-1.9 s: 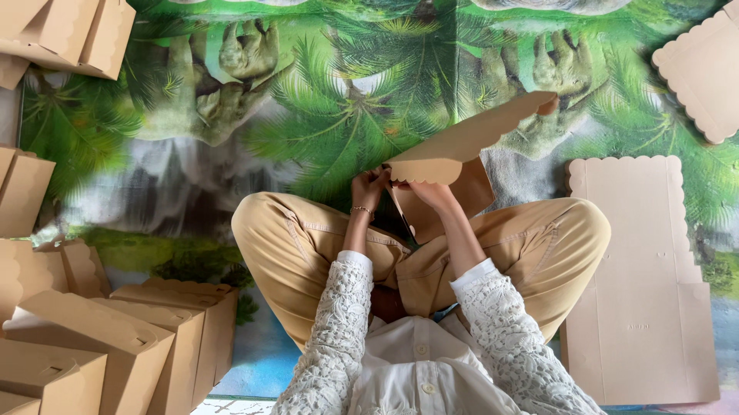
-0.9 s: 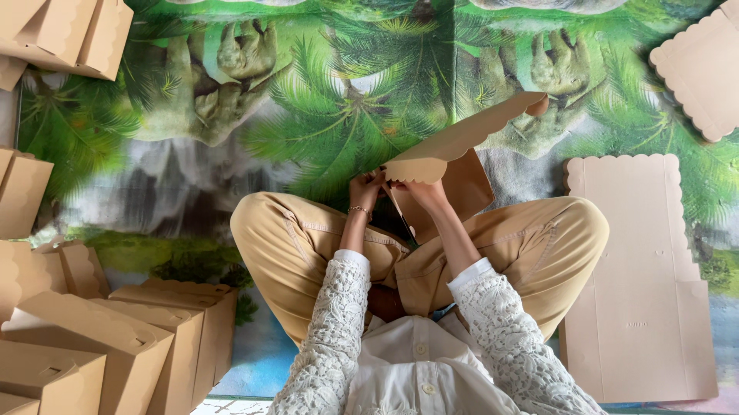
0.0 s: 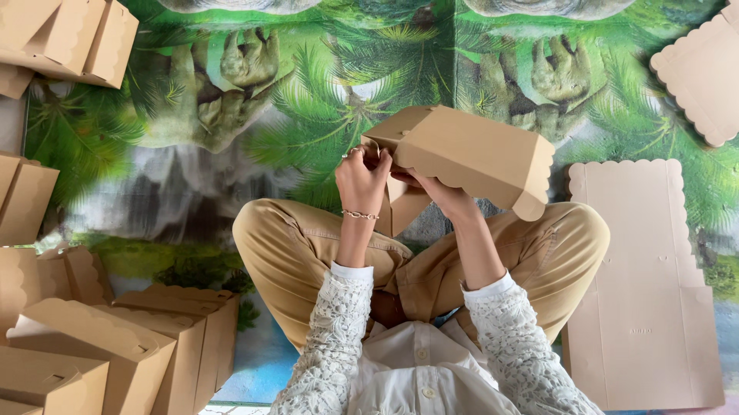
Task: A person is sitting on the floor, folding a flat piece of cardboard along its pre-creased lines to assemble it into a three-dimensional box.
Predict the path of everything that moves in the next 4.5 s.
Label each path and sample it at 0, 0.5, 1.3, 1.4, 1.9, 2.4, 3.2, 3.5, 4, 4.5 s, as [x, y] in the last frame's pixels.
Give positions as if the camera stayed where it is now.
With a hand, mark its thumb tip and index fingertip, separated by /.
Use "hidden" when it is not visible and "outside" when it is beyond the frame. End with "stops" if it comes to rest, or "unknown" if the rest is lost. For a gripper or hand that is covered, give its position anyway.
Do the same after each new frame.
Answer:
brown scalloped cardboard box: [445, 164] [448, 156] [447, 156] [447, 157] [446, 159] [446, 161] [443, 164] [431, 177] [434, 176] [437, 179]
left hand: [385, 152]/[376, 162] [388, 161]/[376, 167] [386, 160]/[375, 169] [385, 162]/[375, 167] [381, 165]/[374, 173] [383, 163]/[374, 171] [385, 165]/[374, 172] [381, 170]/[371, 176] [383, 170]/[372, 176] [386, 174]/[376, 180]
right hand: [397, 170]/[396, 155] [399, 165]/[401, 152] [405, 171]/[403, 159] [407, 172]/[404, 160] [411, 163]/[406, 152] [421, 160]/[410, 153] [433, 156]/[419, 152] [436, 158]/[423, 153] [438, 160]/[428, 154] [443, 164]/[438, 156]

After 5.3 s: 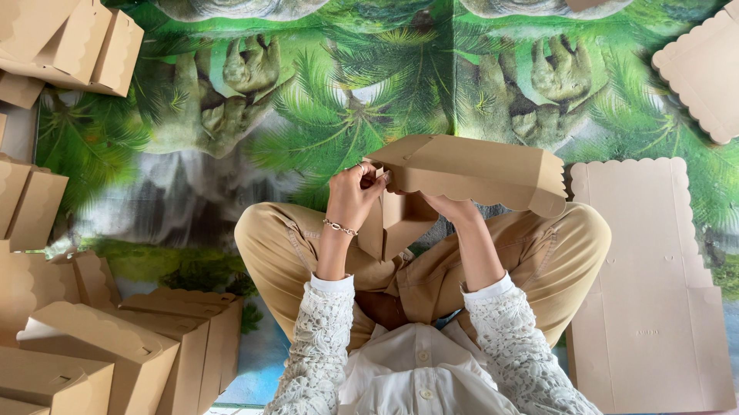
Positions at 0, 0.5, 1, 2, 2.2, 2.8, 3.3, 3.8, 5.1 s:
brown scalloped cardboard box: [436, 183] [433, 181] [425, 180] [415, 178] stops
left hand: [387, 181]/[376, 185] [384, 176]/[374, 182] [387, 168]/[372, 169] [381, 170]/[370, 171] [382, 168]/[370, 171] [376, 168]/[366, 170] [379, 169]/[369, 172] [377, 167]/[368, 173] [375, 177]/[363, 180]
right hand: [433, 167]/[439, 156] [410, 171]/[421, 165] [406, 170]/[418, 184] [403, 169]/[398, 154] [402, 167]/[396, 150] [400, 165]/[388, 150] [401, 166]/[389, 157] [395, 175]/[390, 170] [386, 180]/[384, 174]

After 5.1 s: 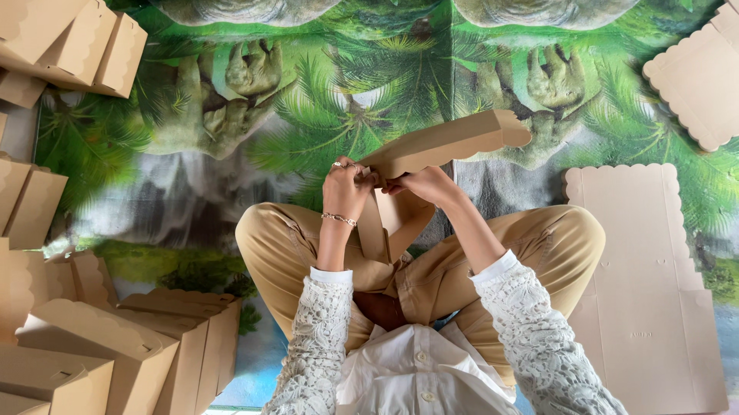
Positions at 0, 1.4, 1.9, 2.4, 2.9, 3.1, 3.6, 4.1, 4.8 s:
brown scalloped cardboard box: [413, 179] [410, 180] [411, 181] [411, 180] [414, 180] [414, 179] [436, 157] [437, 172] [429, 165]
left hand: [376, 178]/[364, 181] [369, 186]/[362, 188] [367, 181]/[363, 182] [370, 180]/[365, 177] [376, 184]/[371, 163] [372, 175]/[370, 165] [374, 163]/[369, 160] [381, 183]/[375, 173] [376, 196]/[376, 197]

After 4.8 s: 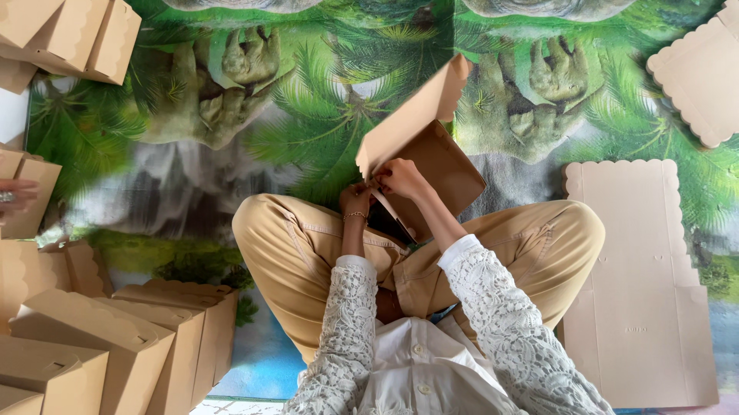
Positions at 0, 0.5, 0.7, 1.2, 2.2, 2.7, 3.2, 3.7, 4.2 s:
brown scalloped cardboard box: [427, 158] [430, 166] [432, 167] [435, 166] [437, 168] [439, 167] [438, 166] [442, 168] [435, 159]
left hand: [374, 189]/[373, 190] [377, 187]/[377, 183] [379, 186]/[378, 182] [381, 187]/[380, 182] [381, 183]/[382, 183] [380, 184]/[382, 183] [380, 186]/[381, 182] [385, 182]/[384, 181] [390, 180]/[381, 178]

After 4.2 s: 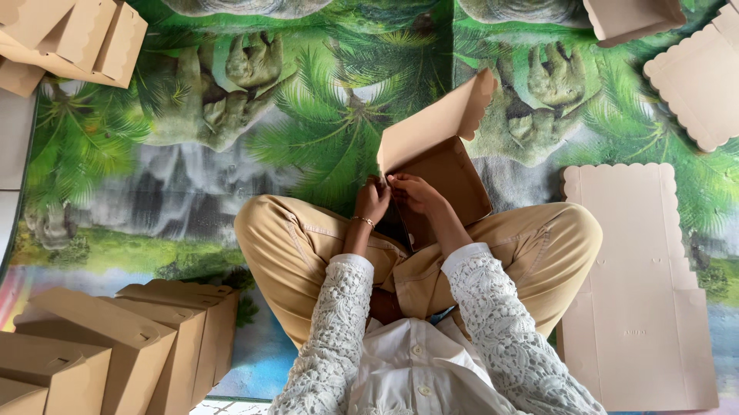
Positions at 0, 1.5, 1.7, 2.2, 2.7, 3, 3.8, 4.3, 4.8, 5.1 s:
brown scalloped cardboard box: [436, 165] [414, 172] [409, 169] [409, 174] [405, 177] [398, 184] [400, 183] [405, 172] [412, 168] [411, 165]
left hand: [391, 185]/[382, 183] [365, 177]/[361, 179] [362, 166]/[356, 170] [357, 147]/[358, 150] [356, 159]/[361, 144] [323, 157]/[332, 141] [371, 176]/[354, 157] [358, 177]/[345, 162] [368, 183]/[361, 180] [379, 184]/[369, 181]
right hand: [386, 178]/[388, 179] [469, 144]/[483, 129] [450, 142]/[463, 117] [460, 148]/[459, 155] [443, 161]/[450, 132] [448, 201]/[450, 147] [423, 179]/[447, 157] [448, 173]/[465, 159] [443, 183]/[451, 181] [447, 179]/[457, 175]

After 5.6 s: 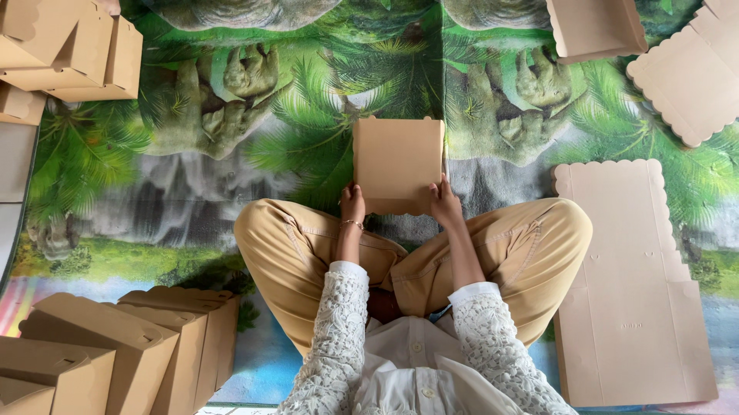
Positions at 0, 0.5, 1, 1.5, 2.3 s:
brown scalloped cardboard box: [398, 166] [399, 166] [399, 163] [400, 154] [396, 150]
left hand: [358, 184]/[355, 181] [365, 195]/[357, 179] [363, 207]/[378, 172] [372, 188]/[389, 164] [369, 198]/[372, 157]
right hand: [428, 183]/[439, 178] [432, 191]/[435, 183] [415, 213]/[424, 162] [422, 187]/[408, 159] [425, 194]/[426, 147]

